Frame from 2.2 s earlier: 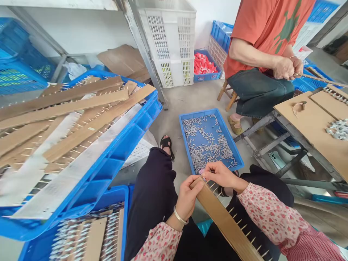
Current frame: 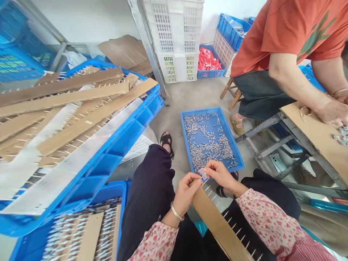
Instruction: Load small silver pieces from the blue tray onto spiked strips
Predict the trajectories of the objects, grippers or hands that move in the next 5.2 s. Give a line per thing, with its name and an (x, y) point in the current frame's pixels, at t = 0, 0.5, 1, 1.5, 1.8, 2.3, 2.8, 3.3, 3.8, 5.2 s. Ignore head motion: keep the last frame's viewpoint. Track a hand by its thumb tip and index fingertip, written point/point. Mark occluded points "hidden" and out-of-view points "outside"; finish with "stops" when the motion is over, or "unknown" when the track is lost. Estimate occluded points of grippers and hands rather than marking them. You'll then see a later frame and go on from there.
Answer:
small silver piece: (202, 175) (202, 176) (201, 170) (200, 167) stops
small silver piece: hidden hidden (208, 165) (207, 168) (204, 170) (202, 172) (207, 167) (204, 171) (207, 167) (205, 170)
left hand: (203, 180)/(201, 181) (201, 181)/(199, 177) (199, 181)/(200, 178) (198, 179)/(198, 175) (198, 178)/(198, 174) (199, 178)/(199, 174) (200, 178)/(200, 174) (201, 178)/(200, 174) (200, 178)/(199, 174) (201, 183)/(202, 177)
right hand: (203, 169)/(207, 174) (202, 171)/(205, 175) (209, 165)/(207, 160) (208, 165)/(208, 162) (206, 168)/(207, 166) (206, 175)/(203, 169) (209, 165)/(208, 162) (206, 170)/(206, 168) (209, 168)/(208, 162) (207, 170)/(206, 168)

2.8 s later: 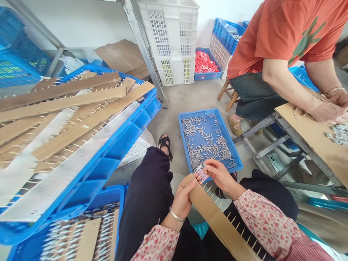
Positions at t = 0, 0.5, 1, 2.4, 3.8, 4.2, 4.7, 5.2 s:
spiked cardboard strip: (222, 225) (223, 226) (223, 226) (220, 224) (197, 199) (210, 215) (215, 226) (213, 220)
small silver piece: (198, 167) (199, 168) (198, 168) (199, 167) (188, 165) (193, 163) (195, 167) (194, 164)
small silver piece: (204, 168) (201, 173) (204, 168) (202, 172) (192, 168) (197, 167) stops
small silver piece: hidden hidden hidden hidden (208, 155) (215, 148) (212, 169) (205, 170)
left hand: (197, 179)/(197, 175) (198, 180)/(197, 176) (197, 179)/(196, 175) (198, 184)/(199, 179) (182, 158)/(180, 153) (191, 176)/(191, 175) (195, 180)/(195, 176) (195, 178)/(194, 174)
right hand: (206, 166)/(205, 163) (203, 171)/(203, 169) (206, 169)/(205, 163) (204, 171)/(203, 169) (207, 151)/(206, 155) (218, 141)/(215, 145) (212, 163)/(209, 163) (207, 169)/(205, 167)

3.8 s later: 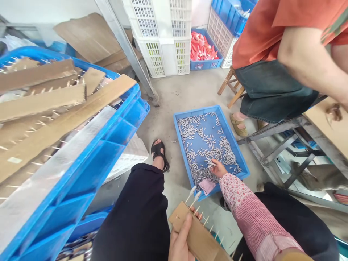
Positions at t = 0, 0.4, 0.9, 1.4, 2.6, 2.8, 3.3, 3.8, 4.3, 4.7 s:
spiked cardboard strip: (209, 248) outside outside outside outside outside outside outside outside outside
small silver piece: (192, 191) (200, 197) (204, 205) (203, 200) (203, 203) (206, 201) (201, 196) (201, 196) (202, 196) (204, 197)
small silver piece: (198, 196) (206, 203) (210, 210) (209, 206) (208, 209) (210, 207) (206, 202) (206, 201) (207, 201) (208, 202)
small silver piece: (211, 162) (223, 160) (228, 203) (218, 208) (213, 216) (215, 213) (211, 206) (211, 204) (212, 206) (213, 208)
small silver piece: hidden hidden hidden hidden hidden hidden (223, 198) (218, 203) (217, 210) (217, 212)
left hand: (183, 182)/(180, 172) (200, 220)/(199, 212) (206, 229)/(204, 216) (206, 225)/(203, 212) (209, 226)/(204, 219) (210, 230)/(208, 218) (210, 226)/(205, 215) (210, 224)/(206, 215) (212, 226)/(207, 215) (213, 227)/(209, 218)
right hand: (210, 158)/(209, 162) (226, 151)/(223, 156) (228, 197)/(222, 193) (222, 210)/(218, 201) (214, 218)/(215, 219) (216, 214)/(218, 213) (223, 195)/(223, 195) (221, 206)/(216, 199) (219, 213)/(217, 210) (217, 213)/(218, 214)

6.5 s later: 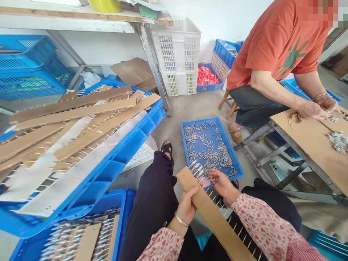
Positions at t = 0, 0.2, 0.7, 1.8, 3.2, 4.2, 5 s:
spiked cardboard strip: (215, 219) (215, 217) (211, 217) (209, 220) (212, 215) (208, 215) (207, 217)
small silver piece: (211, 176) (209, 171) (205, 173) (203, 176) (201, 171) (200, 173) (202, 174)
small silver piece: hidden hidden hidden hidden (210, 169) (203, 178) (203, 179)
right hand: (209, 172)/(212, 171) (211, 166)/(212, 167) (205, 175)/(206, 173) (203, 174)/(205, 179) (211, 166)/(209, 167) (205, 178)/(201, 179) (203, 177)/(204, 181)

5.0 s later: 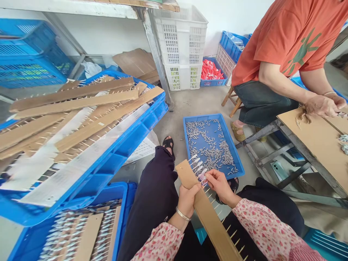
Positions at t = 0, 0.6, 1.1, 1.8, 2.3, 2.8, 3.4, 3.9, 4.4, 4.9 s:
spiked cardboard strip: (208, 214) (216, 211) (211, 210) (210, 210) (209, 210) (209, 210) (209, 210) (208, 211) (212, 208) (209, 208)
small silver piece: (194, 157) (196, 153) (189, 151) (193, 152) (194, 151) (193, 152) (193, 152) (192, 152) (190, 151) (194, 149)
small silver piece: (196, 160) (198, 156) (192, 154) (195, 155) (196, 154) (196, 155) (196, 155) (195, 156) (193, 154) (196, 152)
small silver piece: (199, 164) (200, 159) (194, 157) (198, 158) (198, 158) (198, 158) (198, 158) (198, 159) (195, 157) (198, 156)
small silver piece: (201, 167) (202, 163) (196, 161) (199, 162) (200, 162) (200, 162) (200, 162) (199, 163) (197, 160) (199, 160)
small silver piece: (204, 171) (205, 166) (200, 164) (202, 165) (203, 165) (203, 165) (203, 165) (202, 167) (200, 163) (203, 163)
small silver piece: (206, 175) (208, 170) (202, 168) (204, 169) (205, 169) (205, 169) (205, 170) (204, 171) (202, 166) (204, 167)
small silver piece: hidden hidden (207, 169) (208, 173) (207, 173) (207, 173) (207, 174) (203, 177) (209, 168) (206, 173)
left hand: (202, 183)/(199, 182) (204, 184)/(202, 178) (199, 179)/(196, 174) (202, 180)/(199, 177) (203, 181)/(200, 177) (203, 181)/(199, 177) (203, 181)/(199, 177) (202, 182)/(198, 177) (203, 180)/(199, 174) (203, 180)/(200, 174)
right hand: (206, 174)/(206, 178) (211, 167)/(210, 168) (210, 170)/(209, 166) (207, 172)/(210, 172) (206, 173)/(209, 174) (207, 171)/(211, 171) (206, 173)/(210, 174) (202, 177)/(207, 177) (212, 167)/(212, 164) (207, 172)/(206, 173)

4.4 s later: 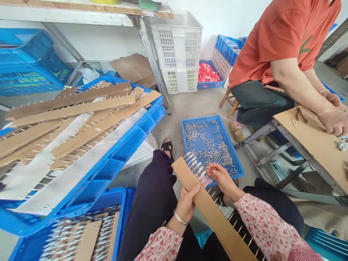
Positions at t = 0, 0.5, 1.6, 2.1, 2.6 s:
spiked cardboard strip: (211, 211) (208, 211) (205, 207) stops
right hand: (210, 169)/(210, 166) (206, 174)/(204, 176) (208, 173)/(209, 177) (208, 173)/(207, 175) (206, 174)/(205, 175)

